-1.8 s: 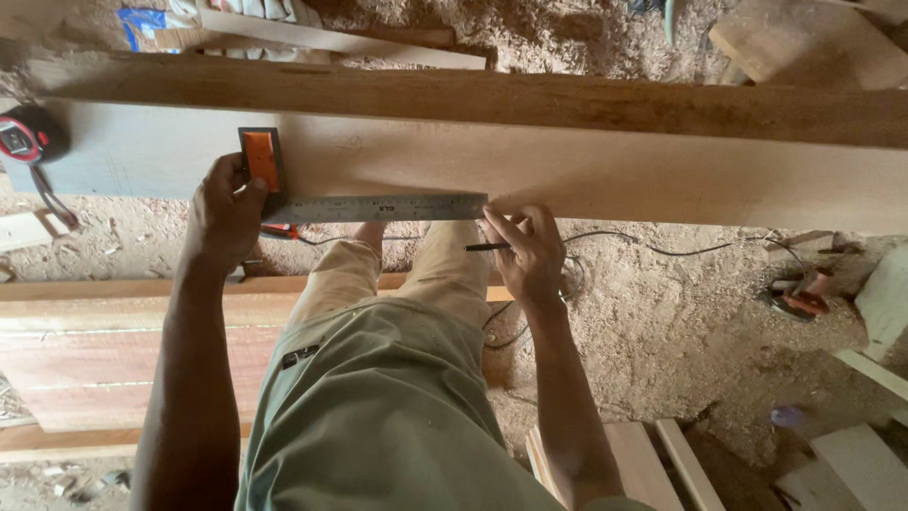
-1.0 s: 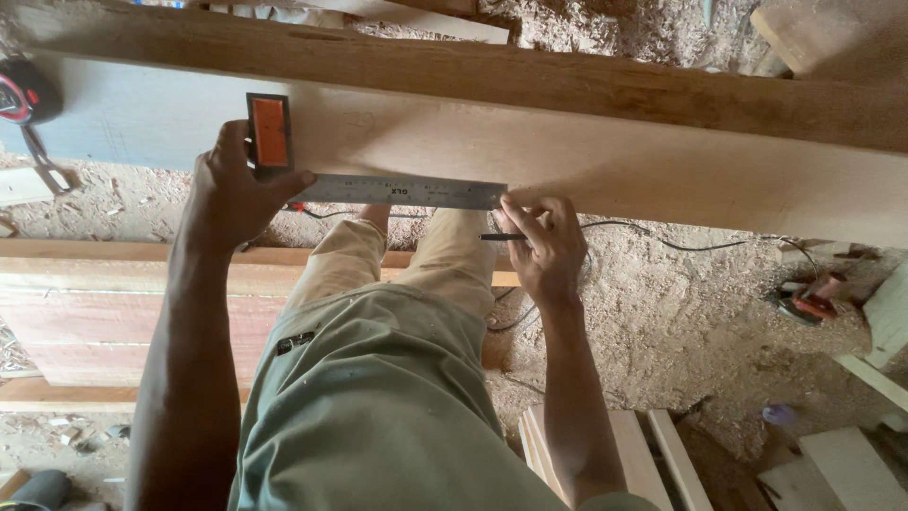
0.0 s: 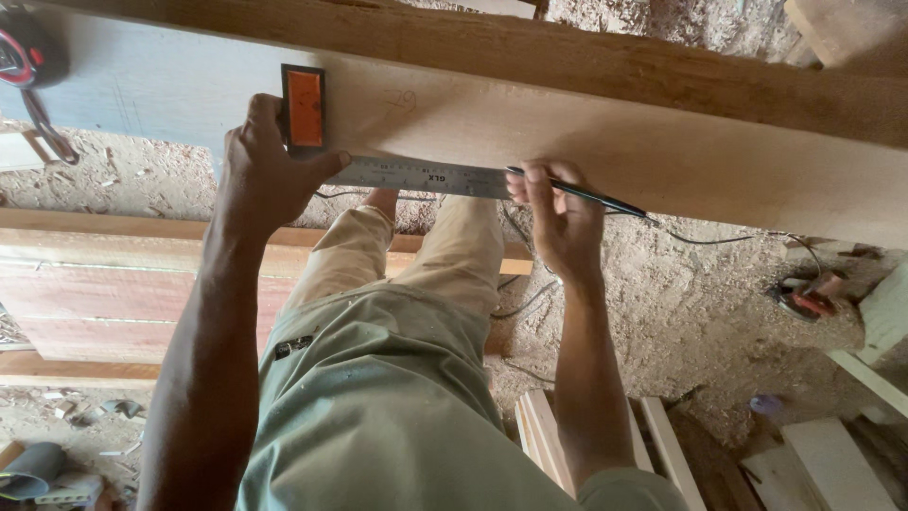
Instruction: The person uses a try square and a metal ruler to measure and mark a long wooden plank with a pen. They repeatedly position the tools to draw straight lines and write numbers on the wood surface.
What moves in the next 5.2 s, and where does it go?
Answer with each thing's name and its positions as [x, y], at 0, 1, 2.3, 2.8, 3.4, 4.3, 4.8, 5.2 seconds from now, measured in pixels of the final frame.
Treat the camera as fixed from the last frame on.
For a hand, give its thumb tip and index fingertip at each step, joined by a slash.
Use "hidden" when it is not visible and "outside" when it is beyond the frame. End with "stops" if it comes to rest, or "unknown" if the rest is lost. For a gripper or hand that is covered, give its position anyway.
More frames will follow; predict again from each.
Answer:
try square with orange handle and steel blade: [423, 176] [390, 169] [376, 151] [374, 152] [382, 157] [337, 158] [332, 154] [329, 154]
black pen: [577, 192] [456, 166] [455, 154] [455, 160] [474, 153] [483, 229] [476, 225] [471, 223]
left hand: [339, 158]/[289, 119] [351, 156]/[288, 108] [333, 138]/[276, 94] [334, 139]/[277, 96] [322, 138]/[271, 96] [226, 128]/[182, 100] [226, 120]/[172, 93] [243, 125]/[174, 87]
right hand: [537, 173]/[525, 170] [410, 156]/[410, 156] [402, 141]/[401, 143] [403, 144]/[402, 144] [438, 126]/[426, 110] [455, 195]/[459, 191] [452, 191]/[454, 185] [447, 189]/[450, 182]

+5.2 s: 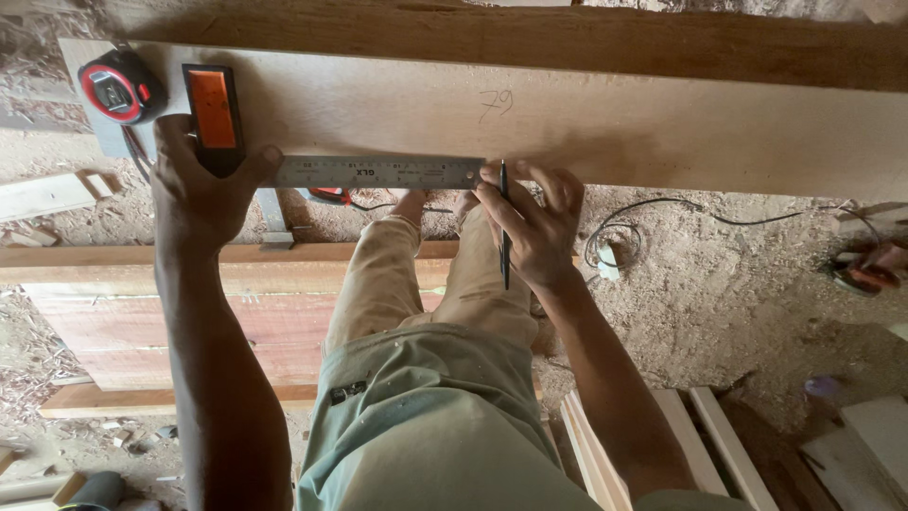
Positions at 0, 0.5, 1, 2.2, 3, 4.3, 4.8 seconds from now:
black pen: [504, 226] [504, 225] [487, 171] [478, 169] [609, 158] [572, 180] [570, 180]
left hand: [271, 153]/[203, 125] [271, 156]/[204, 125] [277, 155]/[204, 125] [272, 159]/[194, 118] [281, 157]/[210, 126] [289, 161]/[218, 139] [281, 166]/[217, 137]
right hand: [476, 194]/[479, 186] [476, 187]/[476, 181] [435, 161]/[430, 153] [430, 161]/[421, 154] [556, 138]/[544, 135] [519, 168]/[511, 164] [516, 168]/[512, 162]

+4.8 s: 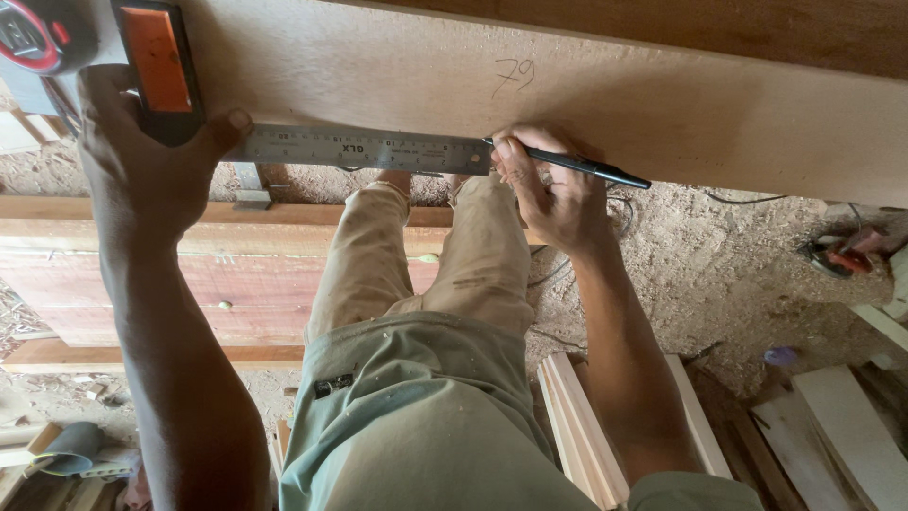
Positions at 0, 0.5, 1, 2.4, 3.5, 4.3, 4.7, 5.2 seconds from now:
try square with orange handle and steel blade: [342, 148] [339, 146] [340, 146] [321, 149] [283, 142] stops
black pen: [569, 163] [567, 163] [566, 168] [527, 195] [477, 205] [475, 204] [503, 157] [502, 149]
left hand: [234, 128]/[152, 88] [237, 124]/[141, 79] [234, 126]/[142, 88] [212, 131]/[131, 82] [168, 115]/[86, 77] [160, 127]/[75, 66] [164, 121]/[76, 67] [161, 112]/[69, 69]
right hand: [509, 146]/[506, 138] [508, 143]/[502, 137] [509, 146]/[504, 137] [485, 158]/[486, 148] [432, 176]/[441, 164] [432, 171]/[438, 161] [449, 135]/[439, 129] [442, 130]/[434, 128]

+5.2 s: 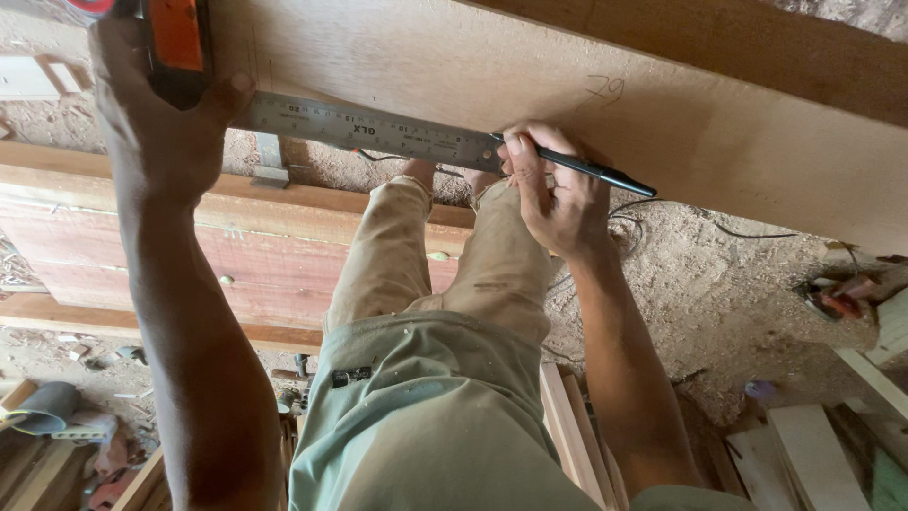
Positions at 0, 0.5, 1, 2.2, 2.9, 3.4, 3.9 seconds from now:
try square with orange handle and steel blade: [353, 126] [354, 125] [354, 127] [328, 234] [242, 258] [259, 152] [290, 136]
black pen: [575, 165] [573, 168] [588, 166] [521, 174] [97, 40] [674, 201] [441, 209]
red and black tape measure: [94, 6] [94, 6] [94, 6] [94, 6] outside [709, 177] [731, 170]
left hand: [239, 83]/[163, 29] [235, 86]/[161, 19] [234, 95]/[166, 32] [225, 183]/[206, 162] [134, 229]/[107, 216] [127, 110]/[93, 98] [177, 86]/[130, 65]
right hand: [519, 139]/[508, 135] [518, 140]/[509, 135] [529, 138]/[518, 138] [488, 142]/[482, 120] [121, 21]/outside [659, 167]/[673, 160] [422, 178]/[427, 170]

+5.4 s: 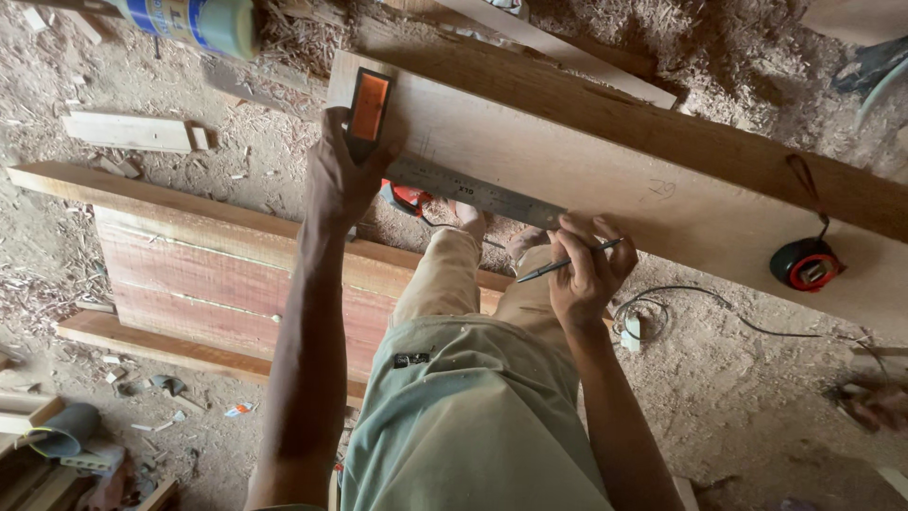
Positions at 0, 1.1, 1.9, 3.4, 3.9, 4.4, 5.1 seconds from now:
try square with orange handle and steel blade: [455, 186] [464, 186] [464, 180] [477, 323] [440, 311] [389, 247] [575, 173]
black pen: [567, 261] [582, 259] [589, 253] hidden hidden hidden [606, 235]
left hand: [396, 141]/[354, 115] [407, 137]/[351, 82] [404, 134]/[350, 79] [446, 340]/[451, 348] [421, 336]/[428, 346] [357, 282]/[369, 283] [517, 115]/[465, 94]

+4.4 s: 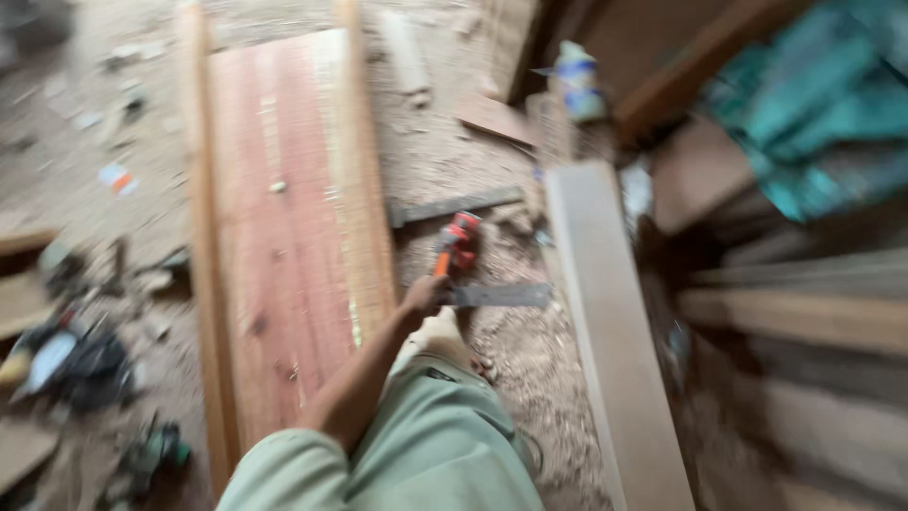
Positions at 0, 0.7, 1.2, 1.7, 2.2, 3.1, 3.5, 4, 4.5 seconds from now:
try square with orange handle and steel blade: [490, 295] [694, 436] [714, 435] [748, 401] [750, 409] [755, 412] [765, 416] [757, 414] [750, 413]
black pen: hidden [664, 481] [644, 456] [628, 436] outside [722, 459] [724, 475] [719, 466] [723, 485]
left hand: [447, 283]/[450, 293] [716, 381]/[698, 335] [726, 401]/[761, 369] [818, 380]/[867, 381] [842, 406]/[869, 386] [840, 404]/[869, 389] [847, 409]/[878, 395] [840, 404]/[871, 389] [831, 392]/[867, 387]

